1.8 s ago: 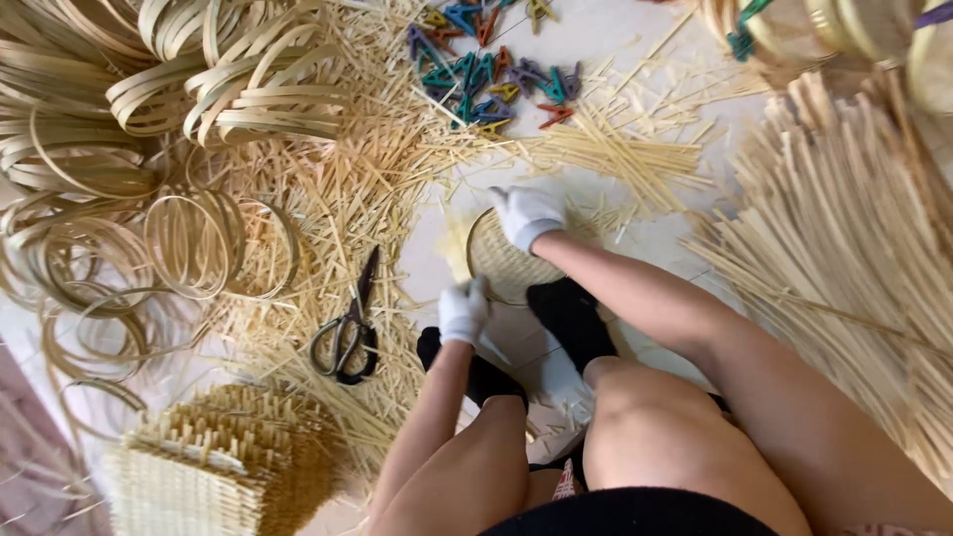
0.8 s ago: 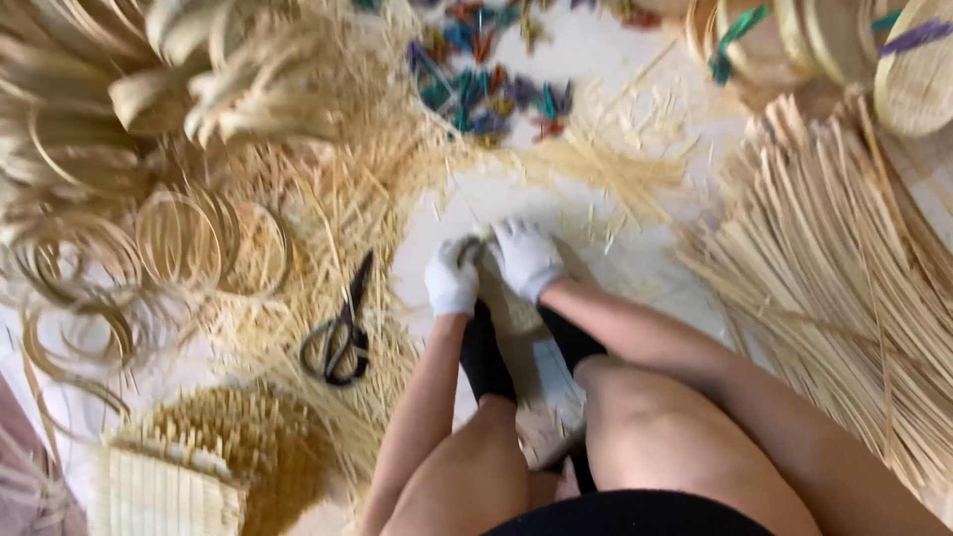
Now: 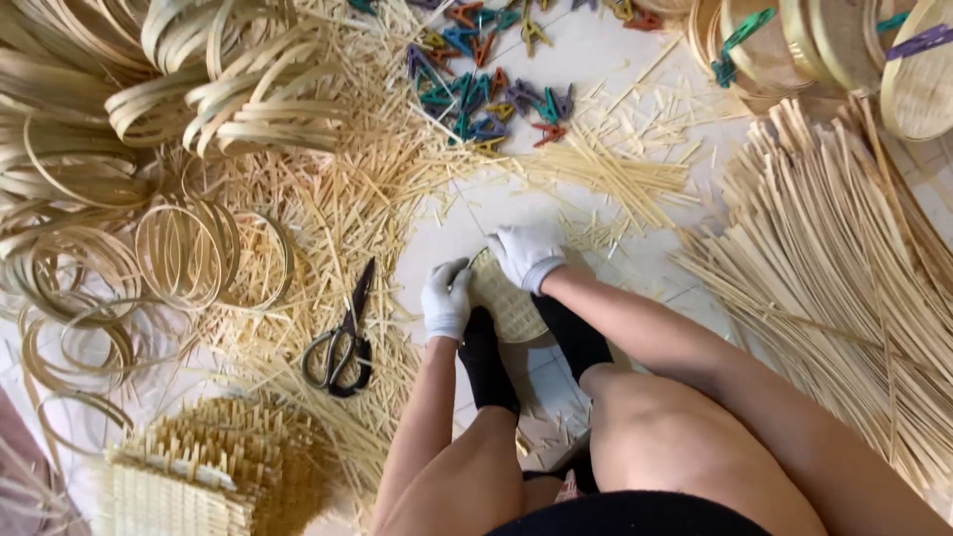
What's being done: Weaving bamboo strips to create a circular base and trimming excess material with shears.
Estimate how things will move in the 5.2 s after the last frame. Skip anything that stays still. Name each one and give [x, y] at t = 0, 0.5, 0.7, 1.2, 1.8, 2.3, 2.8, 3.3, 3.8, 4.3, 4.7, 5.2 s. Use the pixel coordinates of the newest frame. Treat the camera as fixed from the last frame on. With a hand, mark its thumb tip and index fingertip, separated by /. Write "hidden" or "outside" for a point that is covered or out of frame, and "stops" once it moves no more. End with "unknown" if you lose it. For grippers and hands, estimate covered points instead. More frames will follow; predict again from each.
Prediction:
round woven bamboo tray: [511, 295] [510, 292] [515, 286] [515, 286] [505, 305] [500, 292] [504, 302] [524, 263] [514, 268] [490, 237] [518, 274] [522, 281]
round wooden mold with block handle: hidden hidden hidden hidden [503, 327] [504, 295] [508, 299] [523, 275] [512, 281] [486, 257] [513, 281] [522, 282]
black shears: [345, 337] [345, 337] [345, 337] [345, 337] [345, 337] [345, 337] [345, 337] [345, 337] [345, 337] [345, 337] [345, 337] [376, 335]
left hand: [468, 267]/[462, 252] [459, 273]/[449, 258] [383, 358]/[390, 344] [313, 503]/[310, 461] [492, 349]/[480, 327] [493, 339]/[486, 325] [480, 347]/[481, 332] [426, 508]/[404, 469] [536, 454]/[535, 434] [538, 417]/[542, 407] outside [347, 375]/[344, 361]
right hand: [490, 235]/[496, 235] [495, 234]/[499, 227] [574, 238]/[564, 206] outside [568, 380]/[547, 346] [529, 310]/[528, 292] [525, 328]/[532, 307] [517, 300]/[519, 245] [507, 306]/[507, 254] [474, 285]/[501, 218] [513, 306]/[503, 248] [609, 398]/[607, 372]

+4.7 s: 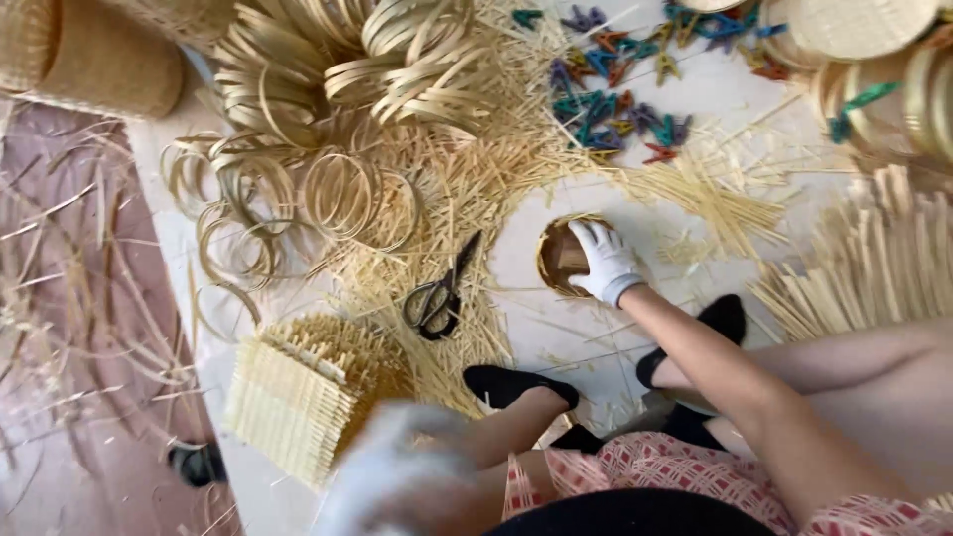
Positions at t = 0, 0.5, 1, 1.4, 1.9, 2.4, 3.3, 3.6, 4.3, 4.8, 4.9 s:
round woven bamboo tray: [579, 256] [582, 259] [582, 259] [601, 268] [597, 301] [606, 322] [602, 264] [593, 275] [599, 301] [615, 264] [619, 259]
round wooden mold with block handle: [575, 256] [582, 257] [582, 257] [599, 268] [602, 290] [600, 301] [571, 260] [565, 269] [573, 289] [584, 265] [587, 258]
black shears: [442, 290] [448, 292] [444, 293] [337, 430] [462, 373] [546, 353] [558, 366] [562, 363] [568, 356] [576, 376] [580, 375]
left hand: outside/[459, 524] [428, 296]/[426, 289] [443, 317]/[425, 314] [434, 324]/[423, 329] [463, 342]/[472, 360] [546, 364]/[525, 353] [560, 391]/[552, 382] [562, 370]/[565, 364] [577, 363]/[583, 369] [589, 394]/[582, 384] [582, 435]/[578, 410]
right hand: [570, 280]/[572, 227] [643, 382]/[644, 361] [658, 326]/[644, 305] [629, 275]/[613, 268] [606, 307]/[602, 278] [617, 315]/[610, 301] [632, 182]/[607, 184] [612, 181]/[600, 195] [603, 207]/[596, 225] [640, 169]/[608, 182] [638, 173]/[616, 195]

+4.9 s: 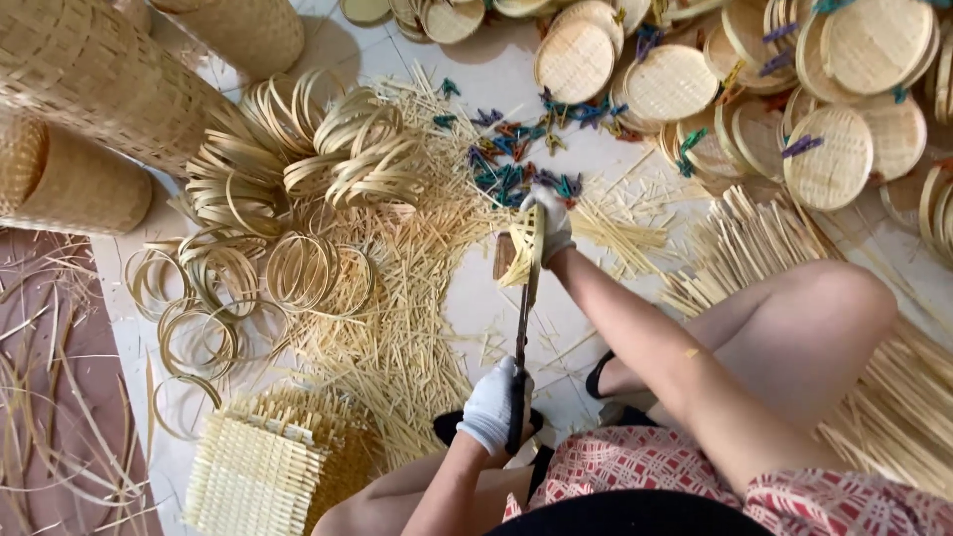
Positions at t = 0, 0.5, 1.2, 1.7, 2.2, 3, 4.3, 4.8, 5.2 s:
round woven bamboo tray: [532, 255] [529, 259] [528, 279] [539, 267] [534, 264] [540, 271] [550, 274] [554, 264] [552, 271]
round wooden mold with block handle: [506, 256] [502, 259] [507, 267] [514, 266] [511, 263] [517, 272] [529, 269] [536, 255] [534, 261]
left hand: [529, 415]/[522, 393] [523, 368]/[514, 365] [509, 341]/[516, 364] [526, 384]/[520, 376] [512, 358]/[516, 363] [523, 380]/[516, 377] [529, 382]/[515, 376] [539, 409]/[536, 384] [532, 369]/[519, 363]
right hand: [538, 193]/[525, 212] [534, 186]/[522, 216] [522, 223]/[520, 242] [548, 199]/[536, 201] [542, 195]/[534, 219] [550, 207]/[541, 197] [554, 206]/[543, 230] [563, 196]/[554, 225] [556, 209]/[550, 233]

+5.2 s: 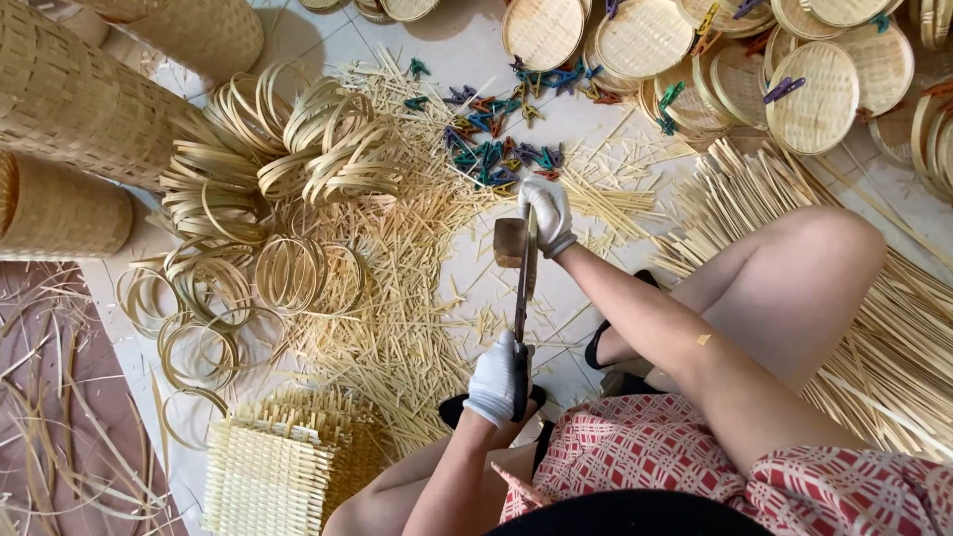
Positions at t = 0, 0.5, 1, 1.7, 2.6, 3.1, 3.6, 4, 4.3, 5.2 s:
round woven bamboo tray: [530, 250] [526, 260] [539, 238] [586, 223] [447, 275] [440, 236] [487, 281] stops
round wooden mold with block handle: [511, 243] [505, 247] [521, 232] [574, 203] [444, 276] [446, 246] [490, 289] [491, 293] [494, 299] [484, 277]
black shears: [520, 337] [520, 339] [442, 336] [385, 366] stops
left hand: [526, 350]/[513, 345] [528, 353]/[514, 348] [450, 337]/[436, 357] [476, 338]/[477, 319] [375, 323]/[397, 297] [398, 262]/[393, 254] [457, 275]/[459, 268] [461, 267]/[471, 272] [461, 269]/[471, 274] [493, 295]/[501, 268]
right hand: [527, 185]/[525, 211] [518, 200]/[520, 220] [561, 167]/[550, 193] [636, 177]/[633, 191] [477, 180]/[425, 176] [465, 212]/[455, 196] [494, 256]/[494, 255] [490, 247]/[495, 255] [495, 252]/[496, 263] [488, 252]/[494, 252]

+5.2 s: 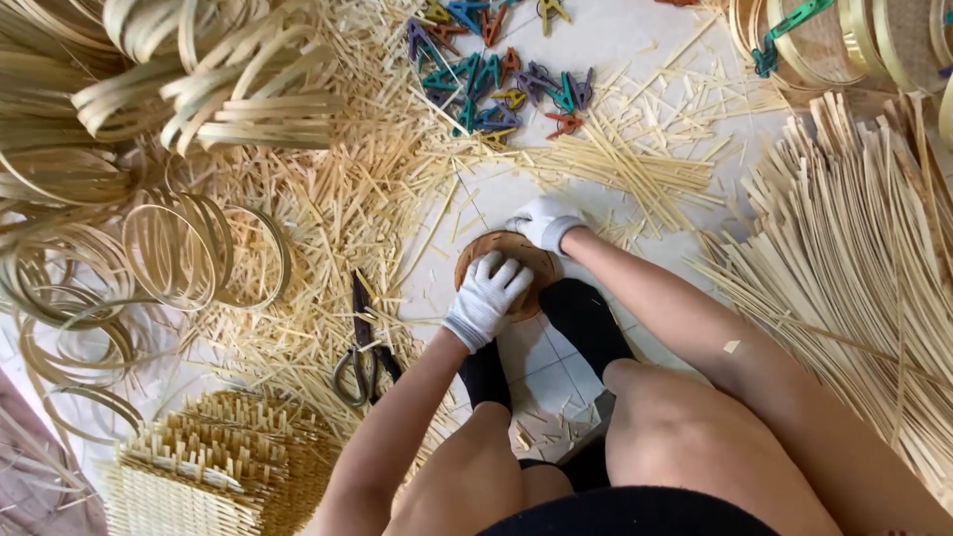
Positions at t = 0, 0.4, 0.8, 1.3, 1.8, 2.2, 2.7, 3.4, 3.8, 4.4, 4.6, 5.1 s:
round woven bamboo tray: [508, 274] [504, 281] [503, 285] [503, 285] [485, 253] [474, 241] [503, 266] [501, 271] [502, 273] [514, 276] [515, 288] [517, 289]
round wooden mold with block handle: [503, 274] [370, 226] [357, 235] stops
long thin bamboo strip: hidden hidden hidden hidden hidden hidden hidden [854, 337] [796, 289] [682, 197] [621, 181] [618, 179]
left hand: [516, 304]/[531, 272] [404, 230]/[344, 202] [455, 280]/[455, 273] [456, 282]/[451, 276] [443, 274]/[437, 273] [470, 287]/[419, 252] [459, 284]/[444, 263] [456, 280]/[452, 273] [456, 282]/[450, 274] [472, 276]/[464, 259] [471, 276]/[467, 259] [472, 280]/[469, 265]
right hand: [509, 227]/[514, 223] [511, 232]/[511, 229] [486, 242]/[493, 236] [473, 244]/[478, 235] [523, 217]/[533, 210] [518, 255]/[524, 245] [546, 258]/[553, 236] [776, 316]/[776, 297] [819, 309]/[814, 299] [574, 240]/[563, 232] [528, 235]/[521, 233] [522, 232]/[519, 231]

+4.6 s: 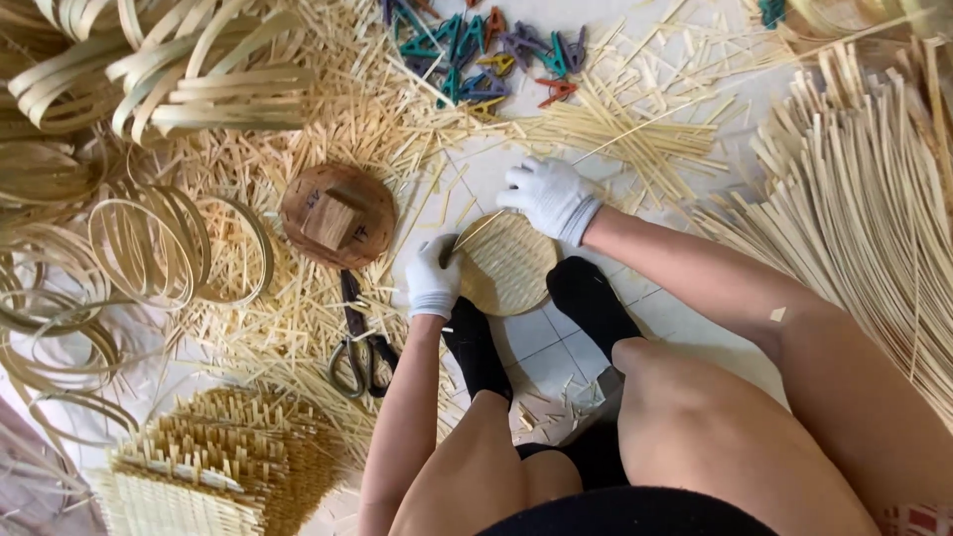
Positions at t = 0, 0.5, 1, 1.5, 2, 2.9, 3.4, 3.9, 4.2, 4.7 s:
round woven bamboo tray: [505, 264] [507, 264] [507, 269] [503, 268] [506, 265] [500, 267] [514, 231] [508, 244] [500, 257] [500, 261]
long thin bamboo strip: [610, 144] [608, 143] [599, 230] [593, 243] [583, 236] [595, 237] [565, 158] [594, 186] [614, 208] [610, 223]
red plastic clothespin: [555, 91] [555, 91] [555, 91] [555, 91] hidden hidden [461, 247] [468, 284] [476, 307] [481, 311]
left hand: [458, 253]/[454, 236] [460, 257]/[456, 242] [460, 253]/[458, 244] [464, 245]/[458, 237] [458, 241]/[462, 229] [457, 247]/[466, 222] [464, 261]/[459, 261] [465, 251]/[455, 250] [463, 271]/[453, 272] [469, 239]/[452, 228]
right hand: [515, 207]/[508, 205] [509, 205]/[506, 204] [502, 226]/[505, 211] [501, 224]/[500, 217] [536, 115]/[524, 93] [483, 225]/[476, 217] [475, 186]/[471, 184] [505, 193]/[513, 189] [501, 213]/[493, 201] [497, 219]/[493, 210]

